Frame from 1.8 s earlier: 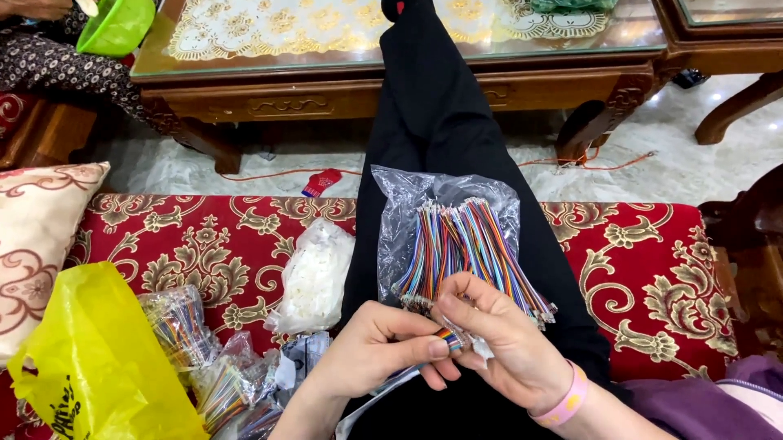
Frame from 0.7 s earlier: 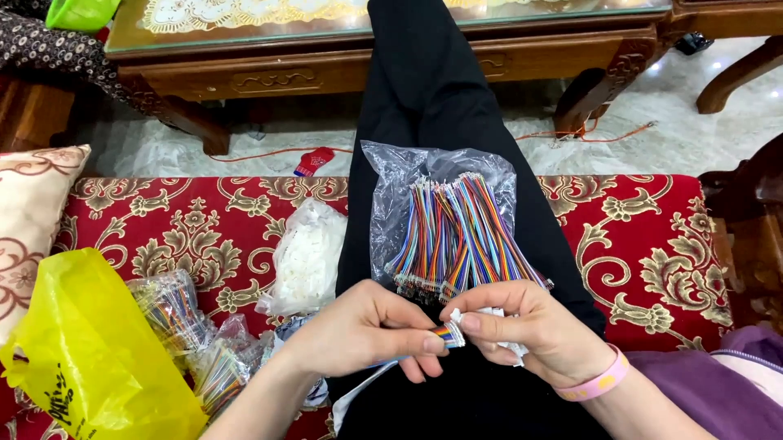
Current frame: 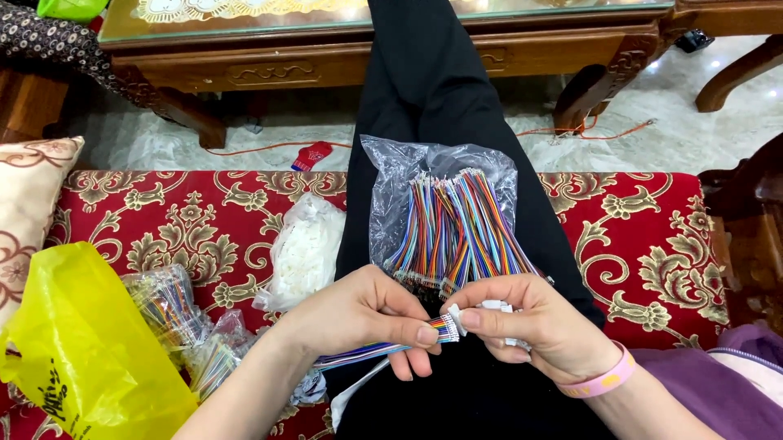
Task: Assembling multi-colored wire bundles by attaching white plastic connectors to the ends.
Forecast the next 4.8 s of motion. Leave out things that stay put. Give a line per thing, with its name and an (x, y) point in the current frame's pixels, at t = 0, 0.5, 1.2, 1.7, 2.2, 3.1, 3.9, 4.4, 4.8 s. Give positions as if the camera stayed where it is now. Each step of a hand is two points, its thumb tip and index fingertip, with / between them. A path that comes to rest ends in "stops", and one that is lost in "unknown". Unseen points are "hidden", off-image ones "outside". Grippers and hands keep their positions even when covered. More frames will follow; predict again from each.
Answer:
multi-colored wire bundle: (377, 348) (372, 343) (365, 338) (380, 292) (393, 277) (401, 281) (424, 261) (428, 302) (416, 303)
handful of white plastic connectors: (503, 323) (499, 320) (494, 308) (492, 270) (495, 258) (500, 262) (508, 266) (556, 244) (558, 249)
left hand: (432, 336)/(439, 348) (434, 329)/(434, 341) (431, 323)/(425, 334) (441, 279)/(428, 295) (444, 266)/(432, 285) (449, 272)/(437, 295) (446, 268)/(423, 287) (483, 299)/(475, 280) (472, 294)/(483, 273)
right hand: (463, 319)/(444, 315) (459, 318)/(438, 307) (452, 307)/(438, 300) (449, 266)/(445, 258) (455, 257)/(453, 251) (457, 265)/(455, 262) (466, 258)/(461, 248) (549, 182)/(524, 191) (534, 199)/(510, 210)

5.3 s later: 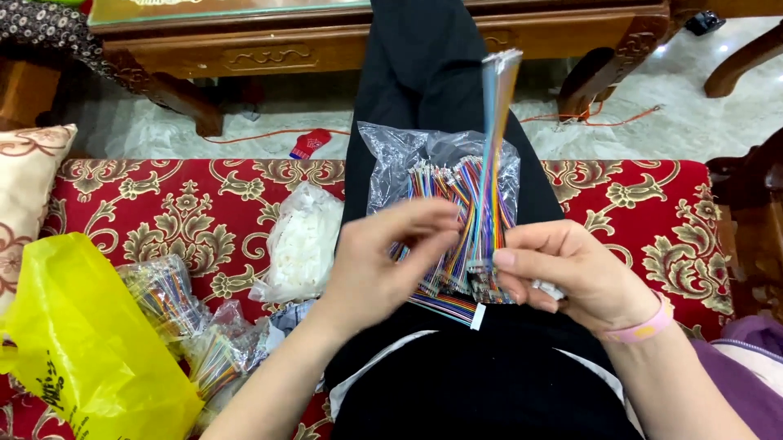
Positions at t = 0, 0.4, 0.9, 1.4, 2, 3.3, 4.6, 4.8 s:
multi-colored wire bundle: (492, 165) (438, 178) (410, 197) (405, 208) (387, 244) (408, 294) stops
handful of white plastic connectors: (548, 288) (513, 290) (498, 279) (489, 292) (496, 298) hidden (494, 254) (492, 255)
left hand: (453, 243)/(464, 214) (449, 235)/(452, 242) (438, 201)/(452, 191) (386, 165)/(411, 158) (387, 185)/(407, 192) (451, 261)/(447, 282) (447, 261)/(454, 274) (446, 253)/(456, 264)
right hand: (494, 256)/(511, 284) (478, 250)/(473, 290) (451, 268)/(470, 308) (436, 287)/(454, 326) (447, 301)/(444, 293) (444, 225)/(453, 255) (446, 237)/(431, 241) (450, 224)/(435, 232)

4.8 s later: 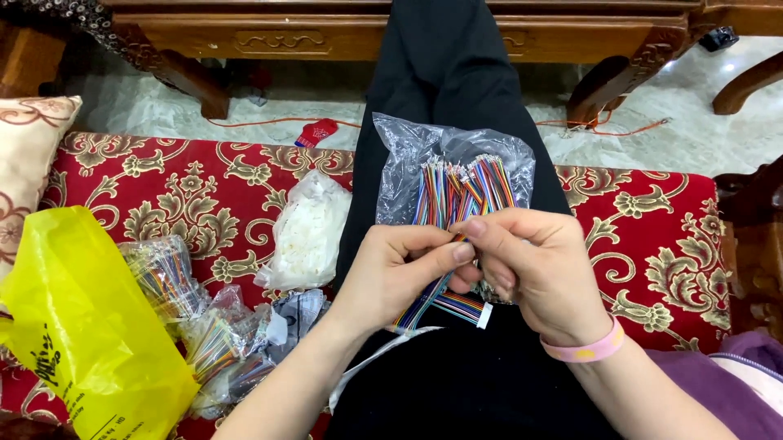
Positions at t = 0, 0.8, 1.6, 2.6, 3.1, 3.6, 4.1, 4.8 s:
multi-colored wire bundle: (428, 290) (390, 292) (401, 315) (375, 301) (371, 303) (367, 308) stops
handful of white plastic connectors: (514, 255) (501, 260) (489, 277) (512, 272) (511, 274) (504, 278) stops
left hand: (469, 250)/(477, 263) (435, 269)/(444, 277) (452, 297)/(459, 306) (440, 290)/(437, 305) (439, 292)/(431, 305) (436, 301)/(425, 315) stops
right hand: (474, 222)/(457, 229) (475, 233)/(453, 214) (445, 254)/(447, 256) (467, 273)/(451, 270) (463, 277)/(446, 268) (460, 282)/(445, 276) stops

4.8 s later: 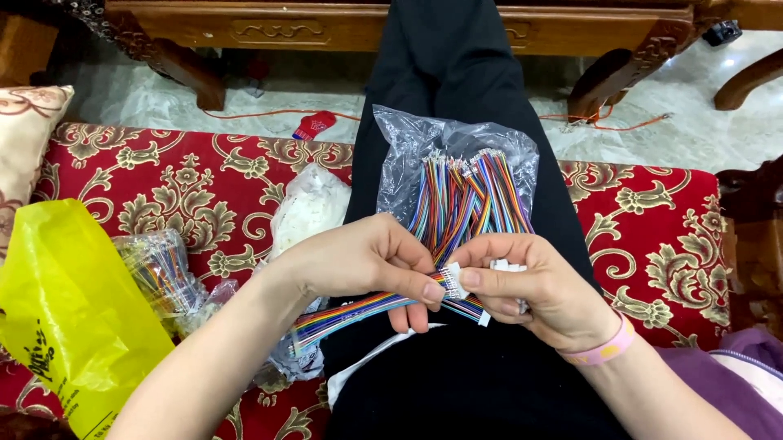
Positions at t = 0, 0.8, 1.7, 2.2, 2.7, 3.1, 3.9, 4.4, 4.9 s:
multi-colored wire bundle: (369, 306) (373, 308) (422, 280) (425, 273) (428, 266) (430, 260) (431, 260) (451, 320) (451, 320)
handful of white plastic connectors: (509, 273) (504, 265) (503, 279) (504, 273) (506, 268) (507, 263) (518, 261) (620, 291) (611, 290)
left hand: (439, 297)/(432, 309) (447, 283)/(425, 299) (443, 276)/(413, 300) (424, 267)/(424, 280) (434, 264)/(427, 284) (445, 269)/(410, 284) (460, 268)/(428, 281) unknown
right hand: (462, 280)/(452, 273) (451, 262)/(450, 260) (453, 274)/(449, 268) unknown

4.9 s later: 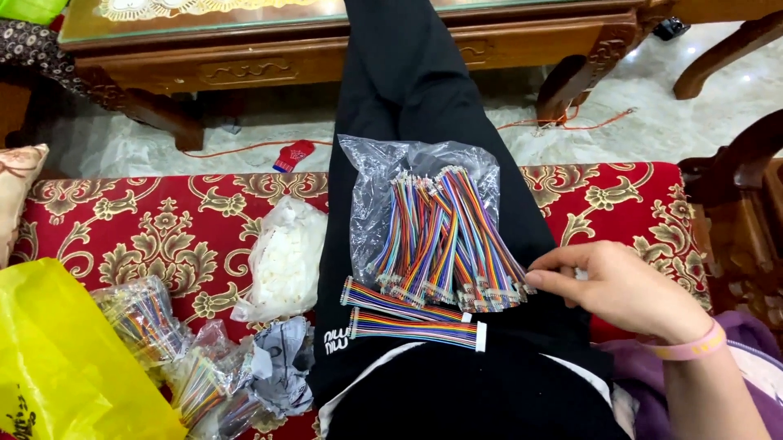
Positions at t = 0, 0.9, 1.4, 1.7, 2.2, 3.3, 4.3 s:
multi-colored wire bundle: hidden hidden hidden (498, 211) (507, 225) (409, 227) (407, 312)
handful of white plastic connectors: (569, 288) (566, 288) (582, 274) (569, 283) (584, 288) (496, 296) hidden
right hand: (528, 277)/(527, 285) (527, 310)/(551, 304) (560, 249)/(548, 253) (547, 242)/(535, 269) (546, 253)/(535, 276) (446, 294)/(441, 302) (457, 234)/(446, 248)

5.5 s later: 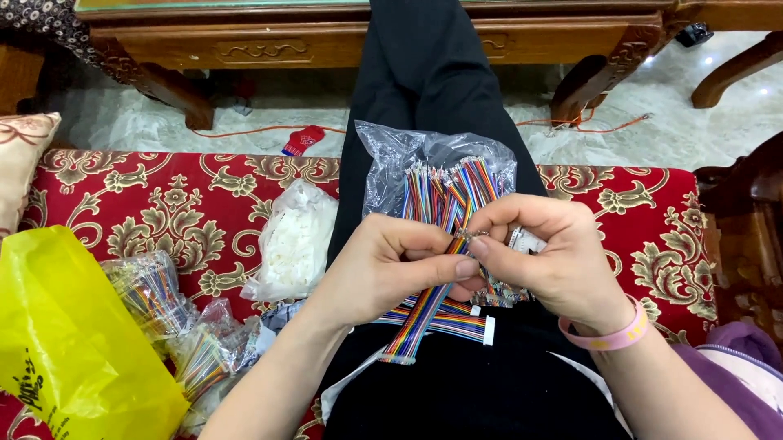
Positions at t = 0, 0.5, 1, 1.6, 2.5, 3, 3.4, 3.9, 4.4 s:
multi-colored wire bundle: (429, 299) (428, 300) (428, 301) (429, 301) (424, 291) (425, 292) (422, 284) (384, 294) (384, 314)
handful of white plastic connectors: (526, 241) (529, 240) (526, 252) (523, 265) (523, 265) (528, 275) (528, 254) (503, 268) (488, 299)
left hand: (473, 267)/(423, 288) (473, 262)/(466, 283) (474, 267)/(473, 282) (475, 270)/(478, 281) (463, 245)/(469, 263) (471, 251)/(476, 269) (456, 233)/(469, 248) (434, 261)/(442, 272) (435, 284)/(444, 297)
right hand: (470, 245)/(468, 234) (476, 235)/(472, 239) (475, 229)/(462, 239) (475, 226)/(478, 251) (488, 204)/(498, 268) (491, 213)/(470, 245) (505, 206)/(465, 192) (472, 230)/(453, 222) (459, 279)/(431, 255)

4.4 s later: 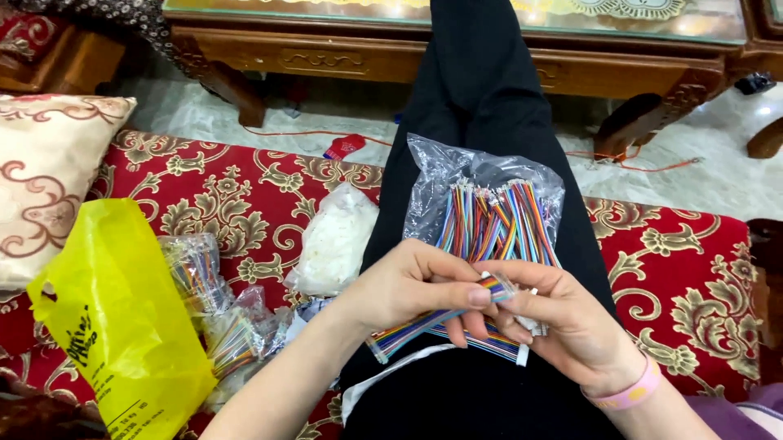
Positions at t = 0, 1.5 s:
handful of white plastic connectors: (530, 321) (566, 322)
left hand: (485, 298)/(491, 313) (483, 317)/(476, 333)
right hand: (502, 298)/(474, 271) (511, 308)/(489, 295)

